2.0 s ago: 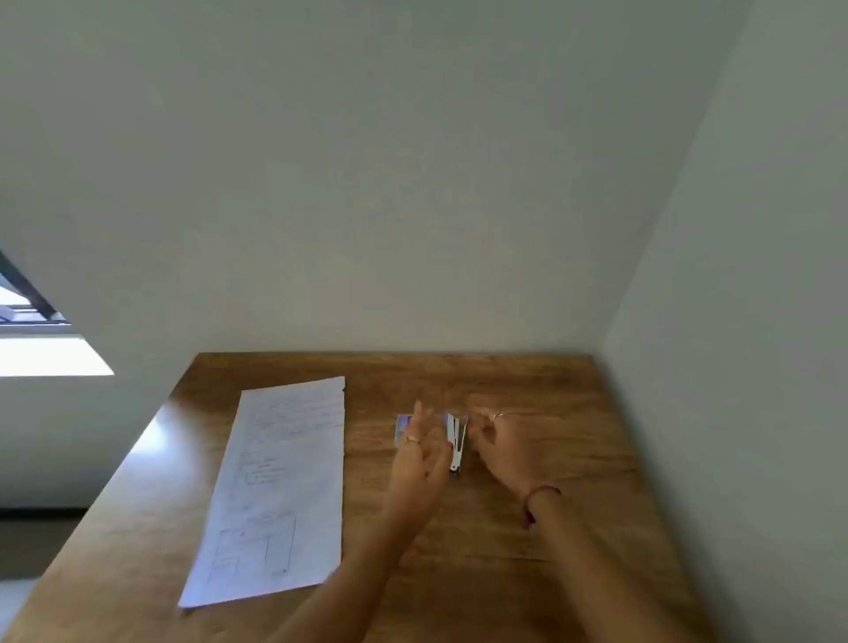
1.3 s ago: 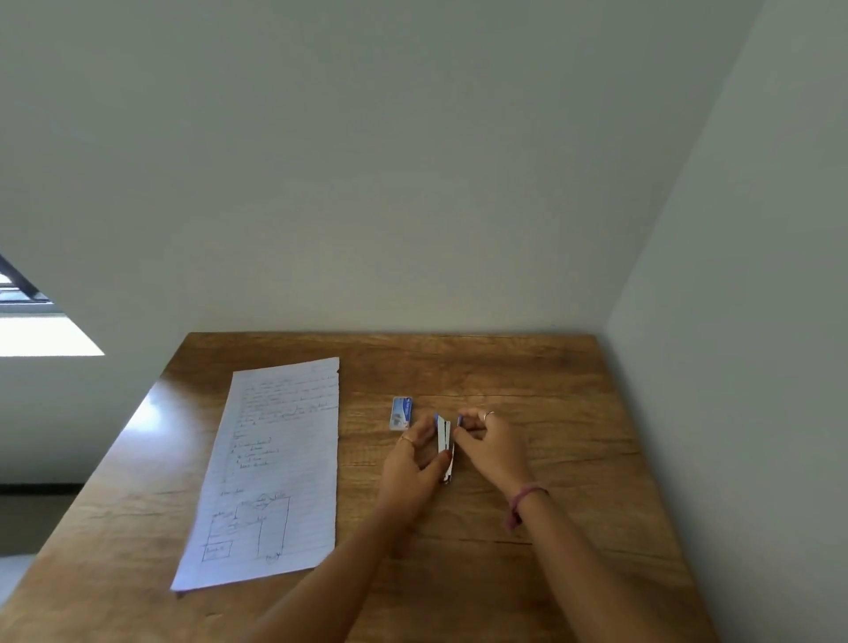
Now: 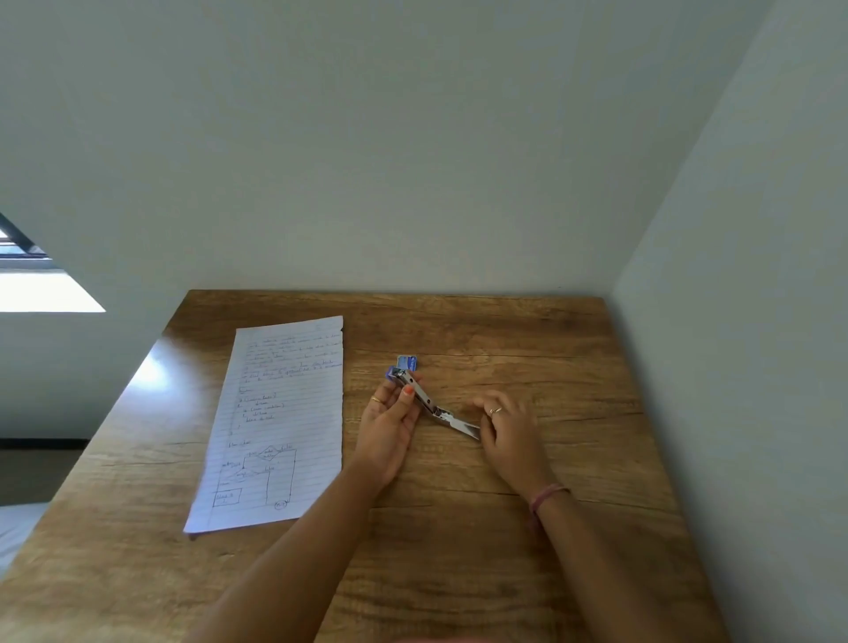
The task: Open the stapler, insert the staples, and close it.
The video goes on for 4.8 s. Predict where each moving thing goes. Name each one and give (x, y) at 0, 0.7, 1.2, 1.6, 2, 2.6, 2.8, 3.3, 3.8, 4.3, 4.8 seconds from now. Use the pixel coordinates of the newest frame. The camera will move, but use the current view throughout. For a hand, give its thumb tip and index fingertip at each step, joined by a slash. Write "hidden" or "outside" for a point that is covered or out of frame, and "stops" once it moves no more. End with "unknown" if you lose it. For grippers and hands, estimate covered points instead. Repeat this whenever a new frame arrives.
silver stapler with blue tips: (433, 408) (407, 379) (409, 381) (424, 401) (428, 407) (444, 427) (440, 432) (424, 420) (422, 431) (431, 439) (428, 440)
left hand: (411, 394)/(411, 374) (406, 382)/(419, 372) (405, 387)/(412, 375) (389, 382)/(398, 366) (407, 399)/(403, 376) (445, 448)/(439, 417) (439, 458)/(440, 416) (414, 403)/(444, 408) (429, 418)/(445, 421) (439, 427)/(453, 428) (436, 427)/(449, 427)
right hand: (484, 416)/(467, 401) (403, 385)/(407, 372) (407, 390)/(418, 383) (468, 405)/(467, 398) (485, 413)/(482, 401) (474, 396)/(478, 388) (472, 396)/(473, 391) (449, 372)/(449, 365) (434, 387)/(431, 391) (440, 393)/(434, 404) (438, 405)/(436, 411)

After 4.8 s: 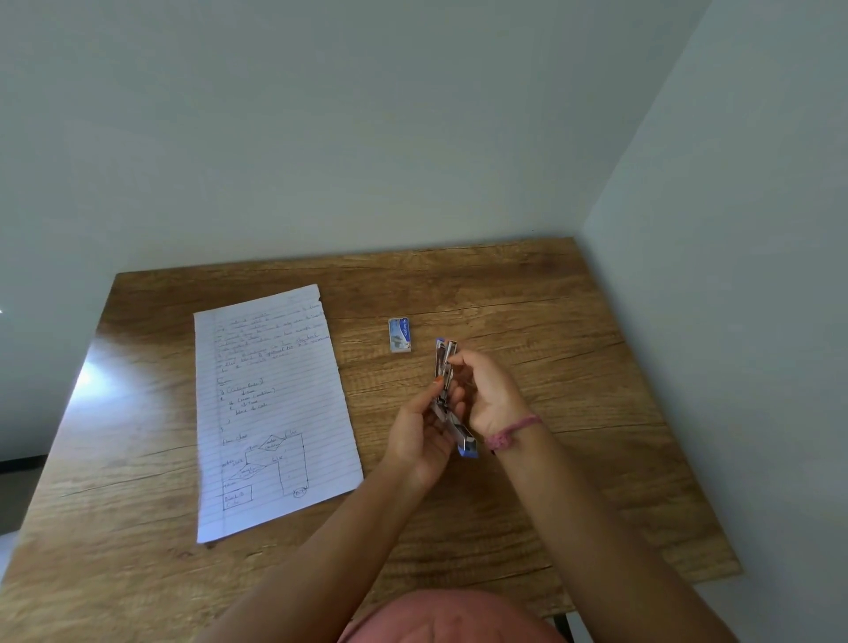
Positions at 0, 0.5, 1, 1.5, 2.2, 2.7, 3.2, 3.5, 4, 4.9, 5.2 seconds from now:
left hand: (449, 386)/(463, 385) (445, 379)/(460, 378) (444, 378)/(458, 375) (447, 379)/(458, 377) (446, 372)/(450, 370) (447, 375)/(456, 372) stops
right hand: (445, 364)/(446, 371) (444, 370)/(441, 346) (443, 368)/(443, 363) (456, 376)/(450, 369) (470, 372)/(463, 356) (484, 364)/(473, 319) (489, 364)/(473, 323) (486, 367)/(463, 330) (484, 367)/(464, 330) (499, 366)/(476, 324) (497, 372)/(466, 336)

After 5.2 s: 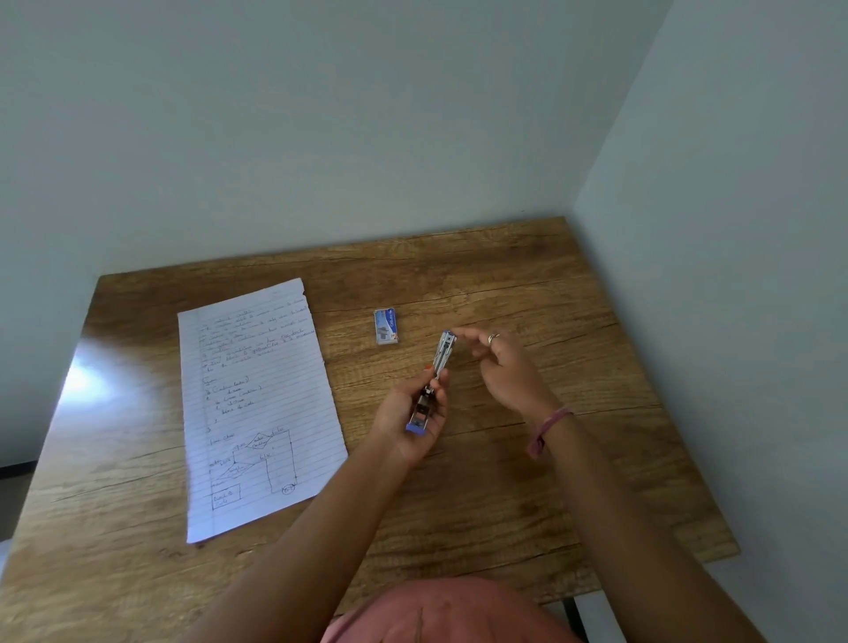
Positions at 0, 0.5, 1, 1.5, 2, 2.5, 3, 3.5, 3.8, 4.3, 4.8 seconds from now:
silver stapler with blue tips: (431, 383) (430, 383) (428, 384) (429, 383) (429, 383) (427, 384) (425, 386) (422, 389) (416, 384) (408, 365) (426, 360)
left hand: (438, 371)/(448, 367) (438, 371)/(449, 367) (436, 370)/(447, 367) (436, 370)/(447, 368) (436, 371)/(447, 367) (434, 372)/(446, 367) (434, 371)/(446, 366) (430, 373)/(442, 370) (421, 371)/(431, 371) (423, 354)/(424, 338) (419, 357)/(428, 335)
right hand: (486, 360)/(453, 324) (485, 359)/(453, 324) (484, 352)/(460, 312) (484, 350)/(458, 309) (479, 353)/(448, 320) (470, 359)/(446, 320) (474, 356)/(442, 322) (475, 358)/(469, 304) (481, 358)/(475, 312) (481, 357)/(483, 321) (479, 358)/(480, 319)

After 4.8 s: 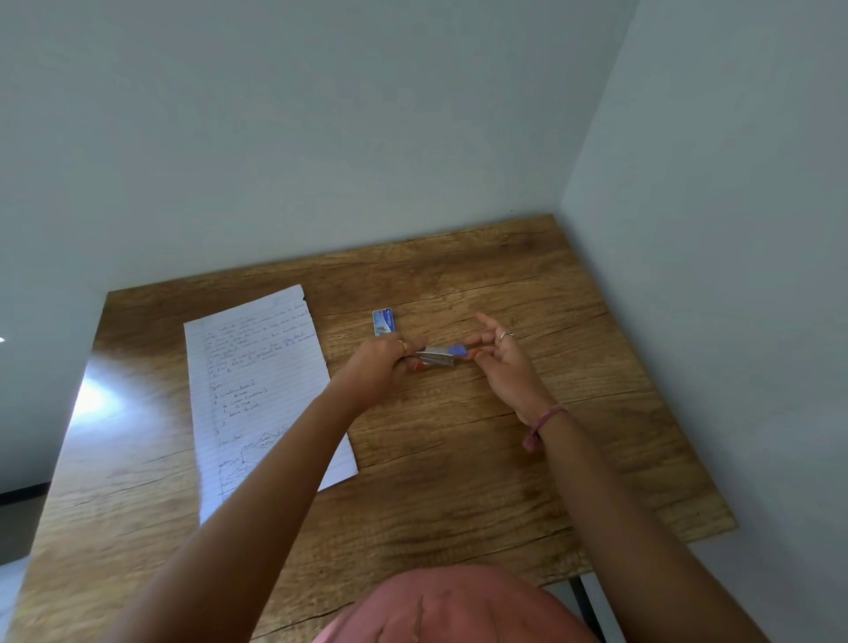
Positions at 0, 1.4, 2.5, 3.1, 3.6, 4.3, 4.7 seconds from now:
silver stapler with blue tips: (424, 357) (397, 348) (438, 306) (444, 305) (437, 302) stops
small blue staple box: (383, 322) (383, 322) (383, 322) (382, 324) (391, 354) (390, 363) (392, 355)
left hand: (417, 353)/(425, 331) (405, 333)/(414, 332) (374, 328)/(366, 310) (404, 337)/(370, 306) (397, 367)/(383, 341) (394, 373)/(375, 350) (387, 381)/(363, 352)
right hand: (475, 352)/(474, 314) (448, 334)/(449, 289) (469, 333)/(476, 321) (459, 337)/(475, 318) (411, 347)/(409, 337) (389, 360)/(399, 352) (394, 342)/(404, 343)

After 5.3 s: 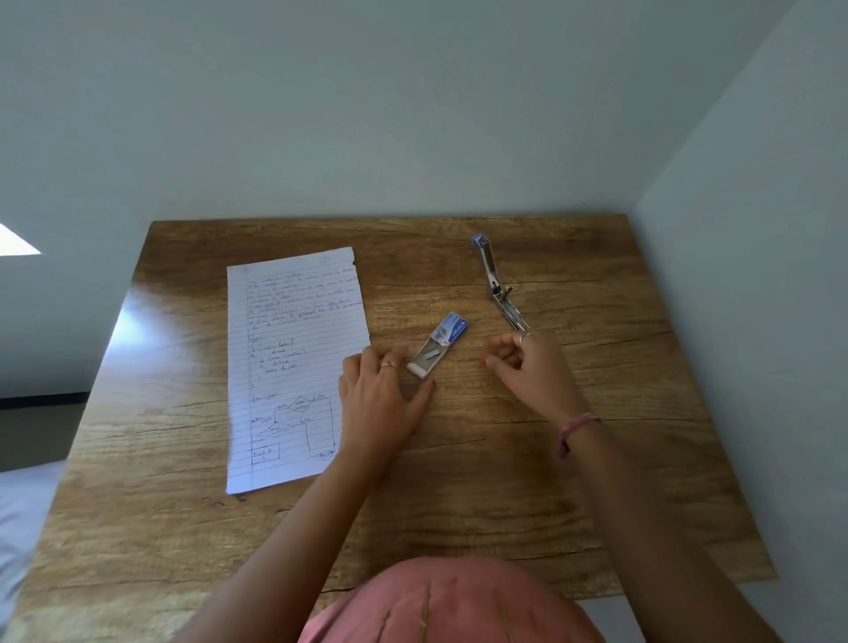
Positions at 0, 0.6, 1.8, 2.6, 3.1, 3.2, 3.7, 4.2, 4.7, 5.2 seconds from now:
small blue staple box: (443, 339) (443, 339) (421, 363) (441, 340) (441, 340) (438, 340) (433, 345) (425, 355) (422, 357) (418, 311)
left hand: (431, 374)/(402, 341) (425, 377)/(404, 358) (424, 380)/(401, 363) (424, 379)/(402, 362) (421, 381)/(398, 359) (421, 380)/(398, 360) (418, 374)/(400, 355) (417, 376)/(404, 354) (422, 371)/(409, 339) (429, 323)/(404, 308)
right hand: (484, 357)/(486, 342) (481, 362)/(484, 355) (417, 352)/(422, 349) (480, 375)/(483, 374) (467, 321)/(452, 304) (462, 324)/(449, 304) (452, 333)/(442, 313) (438, 345)/(429, 322) (435, 346)/(421, 327) (488, 389)/(485, 354)

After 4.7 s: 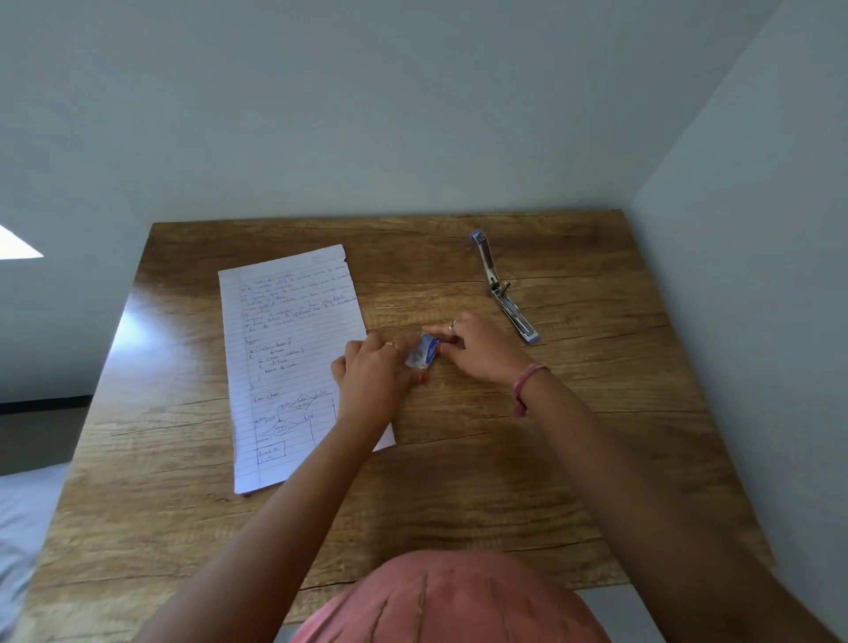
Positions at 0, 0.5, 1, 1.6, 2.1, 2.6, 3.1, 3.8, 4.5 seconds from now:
silver stapler with blue tips: (497, 289) (497, 289) (497, 289) (500, 289) (486, 301) (488, 317) stops
small blue staple box: (423, 351) (418, 306) (418, 285) stops
strip of metal staples: (490, 369) (490, 369) (504, 358) (522, 344) (539, 347) (515, 341) hidden hidden (498, 337)
left hand: (423, 366)/(410, 334) (429, 318)/(404, 303) (444, 287)/(409, 260) (491, 286)/(493, 266) (476, 291)/(482, 276) (474, 308)/(482, 289) stops
right hand: (436, 340)/(421, 322) (489, 382)/(486, 347) (487, 372)/(487, 361) (532, 344)/(526, 333) (546, 340)/(555, 326) (520, 344)/(518, 325) (500, 340)/(501, 327) (499, 340)/(495, 327) (524, 364)/(504, 343)

